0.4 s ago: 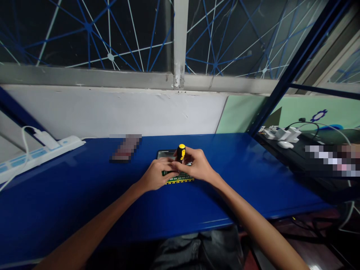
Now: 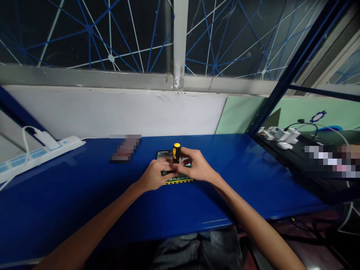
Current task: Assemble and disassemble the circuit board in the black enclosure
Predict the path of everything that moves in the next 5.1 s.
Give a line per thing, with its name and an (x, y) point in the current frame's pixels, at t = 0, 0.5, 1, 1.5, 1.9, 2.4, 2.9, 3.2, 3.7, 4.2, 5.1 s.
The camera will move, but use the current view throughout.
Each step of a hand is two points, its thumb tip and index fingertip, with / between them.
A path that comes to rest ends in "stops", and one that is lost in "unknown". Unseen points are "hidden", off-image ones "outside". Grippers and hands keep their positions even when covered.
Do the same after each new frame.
yellow and black screwdriver: (176, 154) (180, 156) (179, 156) (177, 154) (178, 153) (179, 156) (184, 149) (194, 142) (224, 128) (200, 134) (165, 146)
left hand: (179, 174)/(180, 173) (178, 174)/(181, 174) (179, 173)/(180, 174) (178, 174)/(180, 174) (178, 173)/(179, 175) (179, 174)/(180, 174) (180, 174)/(181, 172) (179, 167)/(181, 167) (200, 161)/(203, 160) (179, 156)/(181, 155) (165, 166)/(167, 168)
right hand: (175, 167)/(174, 163) (173, 165)/(172, 159) (171, 164)/(172, 161) (171, 164)/(173, 160) (171, 164)/(174, 163) (170, 164)/(172, 162) (176, 155)/(178, 156) (187, 144)/(188, 147) (217, 126)/(216, 132) (192, 136)/(195, 143) (157, 152)/(166, 156)

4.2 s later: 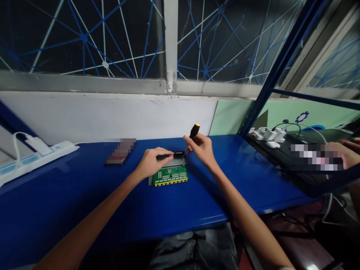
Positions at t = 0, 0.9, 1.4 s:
yellow and black screwdriver: (192, 136) (159, 148) (157, 149)
left hand: (173, 157)/(176, 156) (160, 168)/(162, 169) (159, 166)/(161, 167)
right hand: (185, 137)/(189, 144) (151, 154)/(161, 158) (150, 156)/(158, 156)

